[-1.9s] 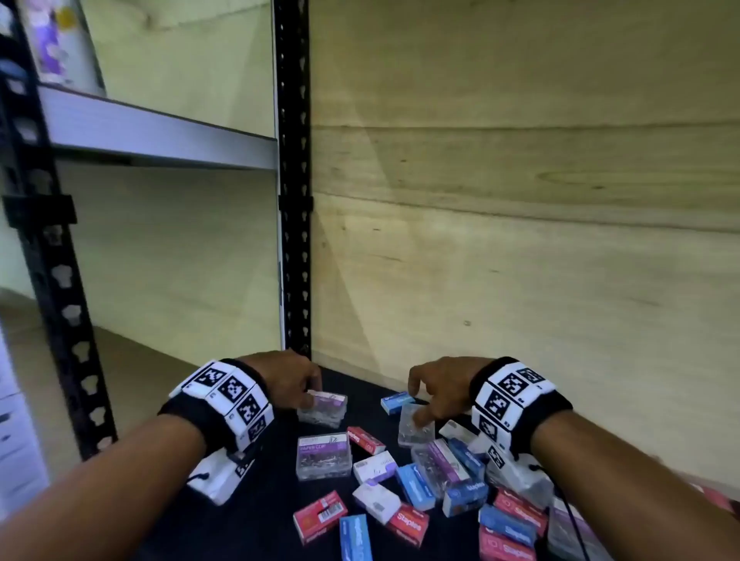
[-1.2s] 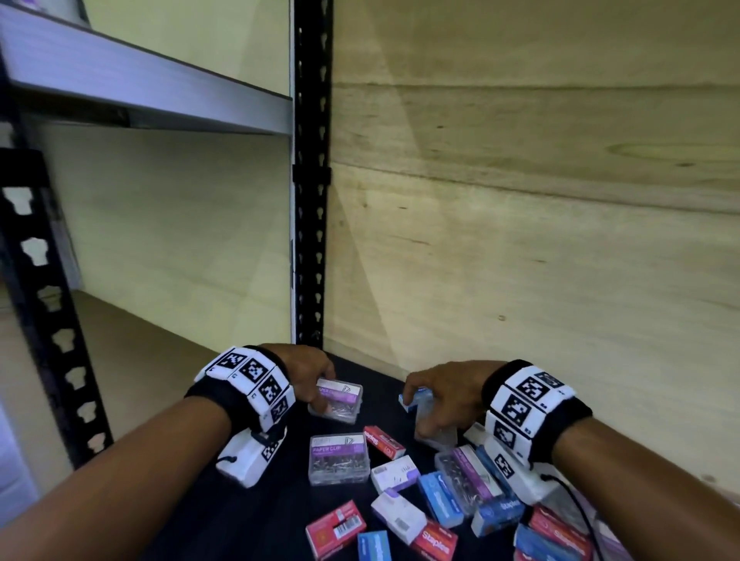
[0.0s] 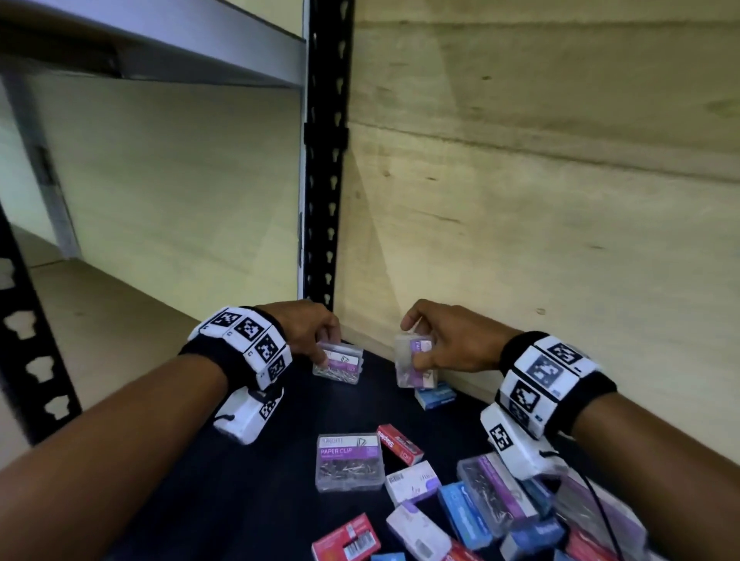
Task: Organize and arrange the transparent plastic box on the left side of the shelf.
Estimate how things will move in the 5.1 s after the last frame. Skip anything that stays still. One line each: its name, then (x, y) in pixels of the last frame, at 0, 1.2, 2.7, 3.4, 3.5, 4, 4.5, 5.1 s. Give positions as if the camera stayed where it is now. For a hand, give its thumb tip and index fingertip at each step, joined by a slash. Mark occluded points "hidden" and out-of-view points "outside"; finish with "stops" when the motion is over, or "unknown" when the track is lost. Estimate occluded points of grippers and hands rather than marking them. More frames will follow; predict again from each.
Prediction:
clear paper clip box: (340, 362) (347, 347) stops
clear paper clip box: (349, 462) (349, 462) (341, 454) (340, 453) (340, 451) (330, 394) (324, 366) (329, 361)
clear paper clip box: (497, 492) (497, 492) (490, 496) (509, 505) (509, 505) (488, 444) (392, 378) (384, 379)
left hand: (327, 363)/(335, 346) (335, 342)/(343, 312) (332, 496)/(331, 447) (330, 482)/(338, 446) (333, 478)/(339, 444) (324, 406)/(334, 381) (315, 369)/(327, 352) (316, 363)/(334, 337)
right hand: (409, 365)/(404, 330) (399, 363)/(389, 335) (502, 535)/(486, 466) (509, 549)/(493, 476) (510, 544)/(492, 475) (483, 460)/(466, 430) (398, 390)/(390, 356) (390, 385)/(389, 356)

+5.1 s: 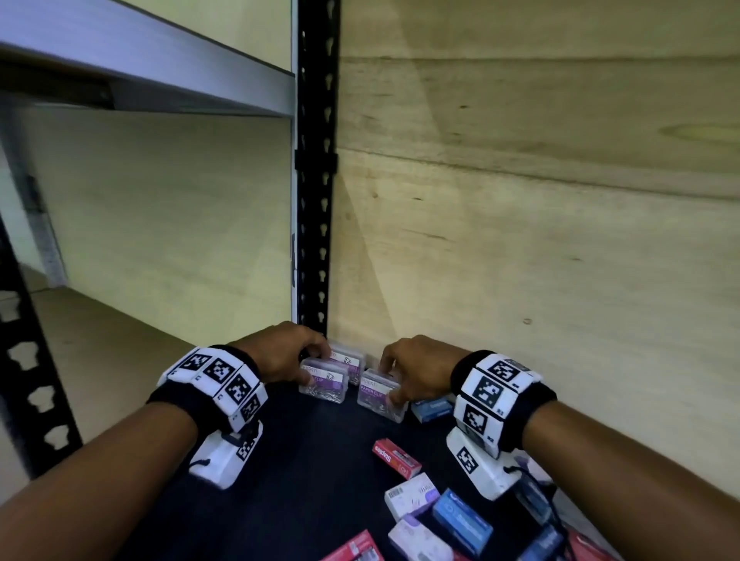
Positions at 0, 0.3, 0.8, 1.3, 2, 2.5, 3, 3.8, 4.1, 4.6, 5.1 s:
clear paper clip box: hidden hidden hidden hidden (594, 518) (594, 518) (594, 518) (591, 517) (585, 512) (590, 496) (396, 416)
clear paper clip box: (619, 535) (619, 535) (619, 535) (619, 535) (619, 535) (619, 535) (619, 535) (593, 548) (614, 559) (642, 509) (476, 417)
small red staples box: (397, 458) (397, 458) (397, 459) (411, 459) (438, 456) (451, 448) (445, 447) stops
small blue staples box: (431, 408) (431, 408) (431, 410) (448, 416) (493, 427) (529, 439) (540, 450) stops
left hand: (313, 381)/(329, 355) (341, 379)/(348, 361) (374, 454)/(397, 437) (393, 465)/(410, 449) (437, 477)/(437, 452) (452, 456)/(454, 440) (533, 463)/(522, 433) (601, 529)/(595, 485) (603, 528)/(595, 484) (618, 505)/(607, 470) (402, 424)/(408, 394)
right hand: (387, 400)/(385, 371) (432, 385)/(443, 386) (454, 419)/(450, 398) (469, 431)/(476, 408) (514, 438)/(514, 417) (547, 450)/(551, 431) (641, 479)/(631, 451) outside outside outside (514, 445)/(505, 416)

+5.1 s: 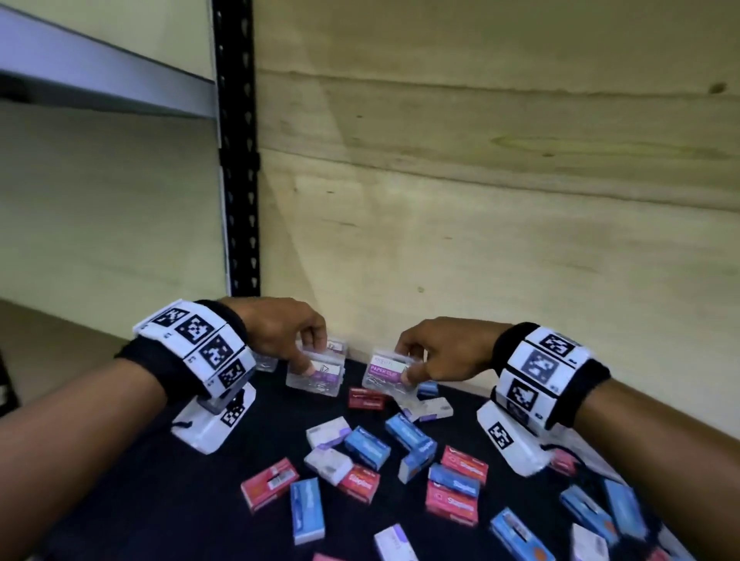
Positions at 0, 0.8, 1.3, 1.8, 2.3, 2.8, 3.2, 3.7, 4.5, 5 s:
clear paper clip box: (316, 372) (241, 373) stops
clear paper clip box: (390, 374) (298, 382) (293, 375) stops
clear paper clip box: (547, 418) (547, 418) (547, 418) (547, 418) (552, 424) (545, 420) (518, 411) (516, 414) (513, 413) (505, 409)
clear paper clip box: (610, 456) (610, 456) (610, 456) (610, 456) (612, 452) (609, 450) (607, 432) (594, 423) (587, 418) (578, 414)
left hand: (315, 372)/(322, 350) (234, 367)/(245, 352) (271, 354)/(280, 333) (483, 402)/(474, 383) (545, 421)/(539, 399) (534, 429)/(523, 412) (507, 417)/(505, 393) (509, 414)/(509, 394) (506, 416)/(505, 398) (500, 410)/(498, 394)
right hand: (400, 378)/(399, 361) (304, 382)/(315, 367) (345, 374)/(356, 359) (588, 424)/(589, 406) (614, 460)/(606, 431) (616, 472)/(597, 430) (613, 436)/(597, 425) (596, 418)/(595, 418) (598, 412)/(577, 408) (584, 423)/(577, 416)

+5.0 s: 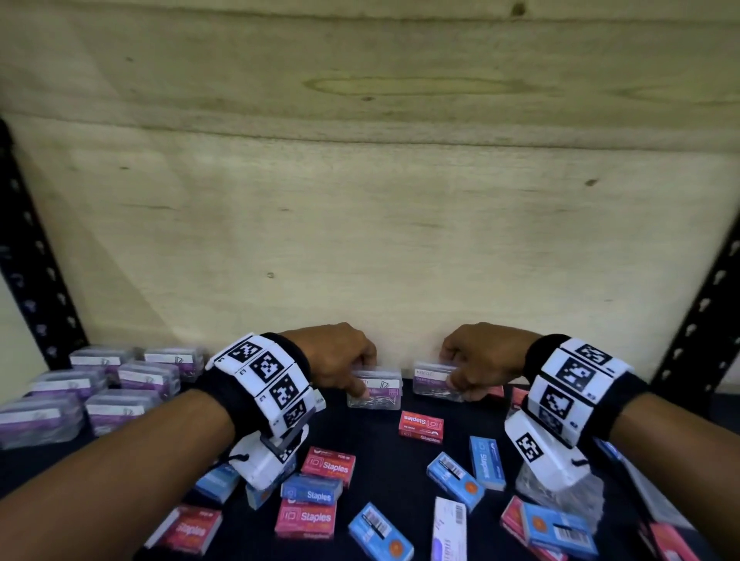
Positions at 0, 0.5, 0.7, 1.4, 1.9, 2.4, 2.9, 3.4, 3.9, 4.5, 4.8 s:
clear paper clip box: (375, 390) (235, 368) (137, 386) outside outside outside stops
clear paper clip box: (438, 381) (326, 368) (228, 380) (45, 462) (40, 464) (34, 474) stops
small red staples box: hidden hidden hidden hidden hidden hidden hidden (541, 407) (541, 407) (550, 392) (646, 410)
left hand: (370, 392)/(371, 373) (228, 376)/(233, 353) (120, 396)/(133, 366) outside outside (38, 440)/(66, 410) (346, 452)/(341, 429) (511, 484)/(496, 453) (562, 496)/(562, 456) (548, 488)/(559, 458) (544, 495)/(551, 463)
right hand: (451, 385)/(446, 378) (348, 365)/(343, 351) (257, 373)/(261, 362) (80, 458)/(97, 436) (76, 457)/(103, 428) (181, 431)/(198, 402) (450, 426)/(449, 400) (603, 453)/(592, 435) (604, 421)/(596, 405) (559, 405)/(552, 385) (656, 428)/(653, 407)

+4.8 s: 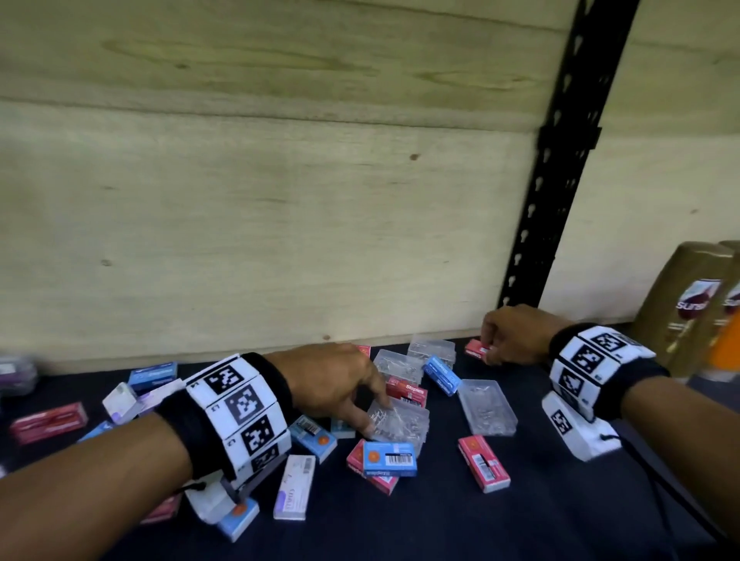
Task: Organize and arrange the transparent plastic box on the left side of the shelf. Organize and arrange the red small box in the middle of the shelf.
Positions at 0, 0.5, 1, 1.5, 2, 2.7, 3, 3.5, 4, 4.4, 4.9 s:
clear paper clip box: (399, 423) (386, 420) (385, 401) (389, 397) (384, 385) (67, 405) outside outside outside outside outside
clear paper clip box: (487, 407) (488, 407) (493, 404) (509, 391) (497, 383) (164, 380) outside outside outside outside outside
small red staples box: (478, 349) (486, 374) stops
left hand: (381, 431)/(395, 405) (370, 427)/(380, 401) (375, 388)/(386, 386) (385, 366)/(378, 376) (369, 386)/(375, 367) outside/(27, 395) outside outside outside outside outside
right hand: (485, 362)/(484, 346) (465, 374)/(510, 387) (481, 411)/(491, 396) (496, 375)/(479, 380) (500, 377)/(465, 369) (183, 369)/(170, 351) outside outside outside outside outside

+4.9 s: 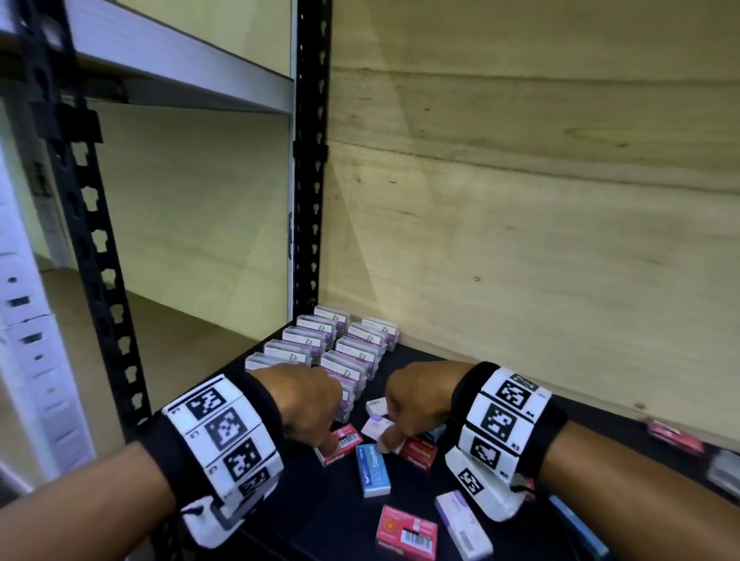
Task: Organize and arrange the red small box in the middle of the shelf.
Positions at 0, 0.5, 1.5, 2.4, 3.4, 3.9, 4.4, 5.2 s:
small red staples box: (339, 443) (347, 430) (496, 500) (501, 511) stops
small white and purple box: (378, 429) (406, 410) outside hidden outside outside outside hidden
small white and purple box: (651, 548) (651, 548) (651, 548) (656, 550) outside outside hidden hidden
left hand: (341, 453)/(319, 432) (343, 447)/(327, 419) (490, 524)/(479, 484) (582, 522)/(579, 494) (578, 520)/(582, 504) (580, 520)/(582, 503) (581, 522)/(580, 506) (419, 393)/(414, 387)
right hand: (378, 447)/(408, 429) (408, 421)/(427, 411) outside outside/(631, 512) outside outside (723, 500)/(718, 487) (510, 377)/(508, 370)

